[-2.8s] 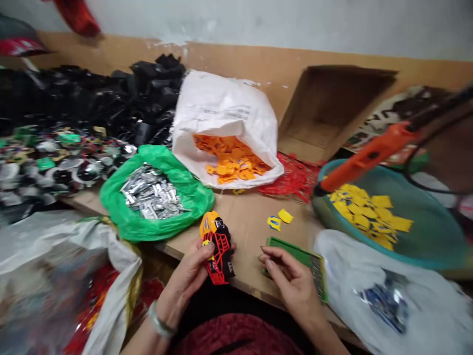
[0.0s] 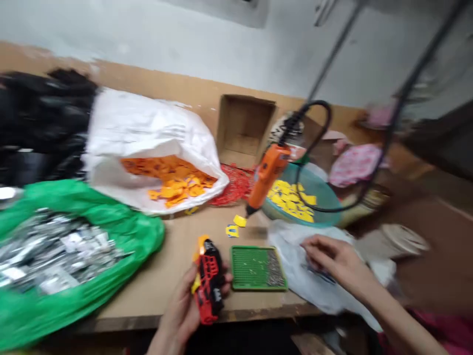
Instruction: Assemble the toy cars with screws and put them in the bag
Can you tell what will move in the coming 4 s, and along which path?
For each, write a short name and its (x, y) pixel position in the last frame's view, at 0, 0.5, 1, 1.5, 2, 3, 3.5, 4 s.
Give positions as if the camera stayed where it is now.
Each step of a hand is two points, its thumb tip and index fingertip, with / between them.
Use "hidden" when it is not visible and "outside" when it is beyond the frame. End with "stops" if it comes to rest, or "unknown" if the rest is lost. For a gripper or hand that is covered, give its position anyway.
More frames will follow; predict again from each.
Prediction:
orange, red and black toy car: (209, 279) (182, 313) (139, 329) (148, 303) (181, 281) (182, 278) stops
silver trim piece: hidden hidden hidden (154, 268) (199, 264) (200, 261) (198, 260) (194, 260)
left hand: (197, 262)/(216, 259) (167, 307)/(187, 295) (106, 353)/(146, 313) (135, 299)/(155, 275) (181, 273)/(185, 258) (188, 267)/(185, 254) stops
right hand: (298, 244)/(297, 251) (122, 247)/(112, 252) (100, 248)/(95, 255) (158, 264)/(154, 261) (194, 271)/(186, 259) (204, 266)/(198, 255) (202, 266)/(192, 259) (196, 267)/(189, 260)

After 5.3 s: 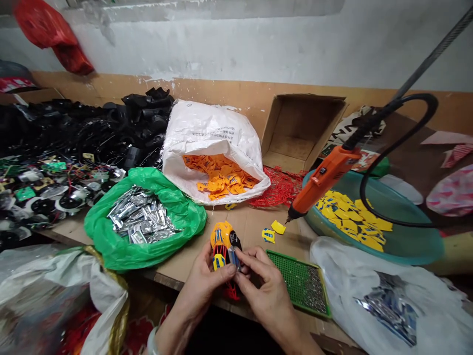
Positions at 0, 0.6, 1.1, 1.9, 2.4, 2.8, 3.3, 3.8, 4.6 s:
orange, red and black toy car: (226, 258) (226, 261) (220, 250) (244, 272) (248, 271) stops
orange electric screwdriver: (324, 179) (324, 179) (342, 201) (379, 242) (374, 254) (375, 262) (361, 264) (348, 262) (331, 221)
silver trim piece: (234, 258) (226, 260) (218, 256) (243, 270) (247, 270) stops
left hand: (236, 263)/(231, 242) (233, 250)/(230, 251) (221, 260)/(224, 258) (251, 264)/(248, 262) (256, 264)/(251, 261) (259, 263)/(252, 260) (258, 263)/(253, 260) (259, 263)/(251, 259) (258, 264)/(251, 257)
right hand: (236, 270)/(227, 254) (291, 224)/(305, 205) unknown

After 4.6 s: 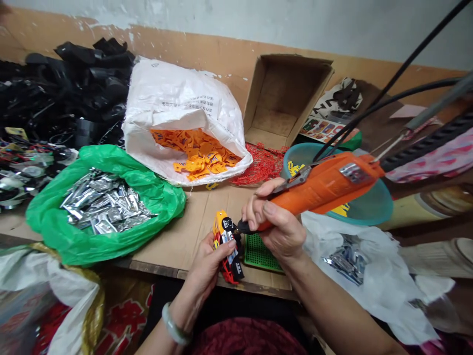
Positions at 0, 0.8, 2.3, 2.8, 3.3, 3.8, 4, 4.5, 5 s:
orange electric screwdriver: (318, 190) (309, 191) (307, 192) (329, 229) (309, 229) (357, 210) (337, 206) (323, 210) (328, 213)
right hand: (264, 203)/(262, 193) (259, 201)/(257, 192) (259, 207)/(259, 198) (285, 238)/(282, 228) (269, 240)/(268, 230) (300, 224)/(294, 212) (282, 222)/(280, 211) (267, 227)/(265, 213) (265, 231)/(265, 218)

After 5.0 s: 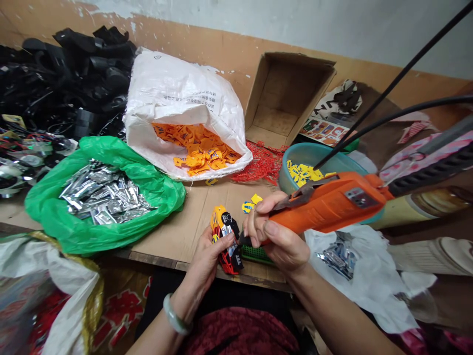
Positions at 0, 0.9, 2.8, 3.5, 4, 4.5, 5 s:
orange, red and black toy car: (227, 242) (224, 240) outside hidden hidden hidden hidden
orange electric screwdriver: (325, 207) (319, 191) (316, 136) stops
black toy car body: hidden hidden (204, 244) (216, 234) (216, 233) (213, 226) (208, 227)
red plastic roll cage: hidden hidden hidden hidden hidden (245, 202) (215, 221)
tangled spare red roll cages: hidden hidden hidden hidden hidden (237, 189) (250, 189)
left hand: (234, 233)/(230, 228) (239, 232)/(224, 224) (188, 228)/(190, 230) (204, 226)/(205, 221) (206, 226)/(206, 222) (201, 220)/(199, 215) (199, 216)/(195, 212)
right hand: (265, 223)/(265, 211) (276, 197)/(269, 192) outside (277, 189)/(267, 186) (249, 177)/(247, 179) (249, 190)/(248, 188) (225, 209)/(224, 205)

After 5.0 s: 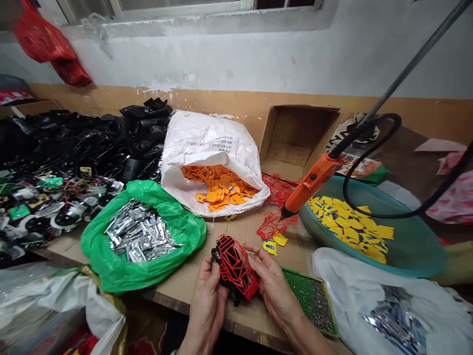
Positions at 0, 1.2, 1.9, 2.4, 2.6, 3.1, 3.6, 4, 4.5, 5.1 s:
black toy car body: (231, 271) (212, 270) (214, 268) (215, 265) (214, 265) (214, 265) (214, 265) (213, 266) (220, 282) (227, 284)
red plastic roll cage: (237, 265) (217, 270) (216, 268) (216, 264) (216, 264) (215, 264) (215, 264) (214, 265) (222, 287) (228, 285)
left hand: (222, 259)/(218, 253) (203, 264)/(203, 258) (213, 252)/(217, 250) (220, 253)/(220, 249) (219, 251)/(219, 248) (218, 252)/(219, 250) (217, 253)/(218, 251) (218, 253)/(217, 251) (228, 278)/(226, 261) (236, 277)/(228, 261)
right hand: (247, 252)/(245, 245) (221, 278)/(221, 249) (227, 285)/(225, 258) (227, 292)/(226, 271) (226, 294)/(229, 283) (229, 293)/(230, 282) (228, 292)/(229, 282) (227, 293)/(228, 284) (232, 274)/(228, 254) (239, 234)/(230, 229)

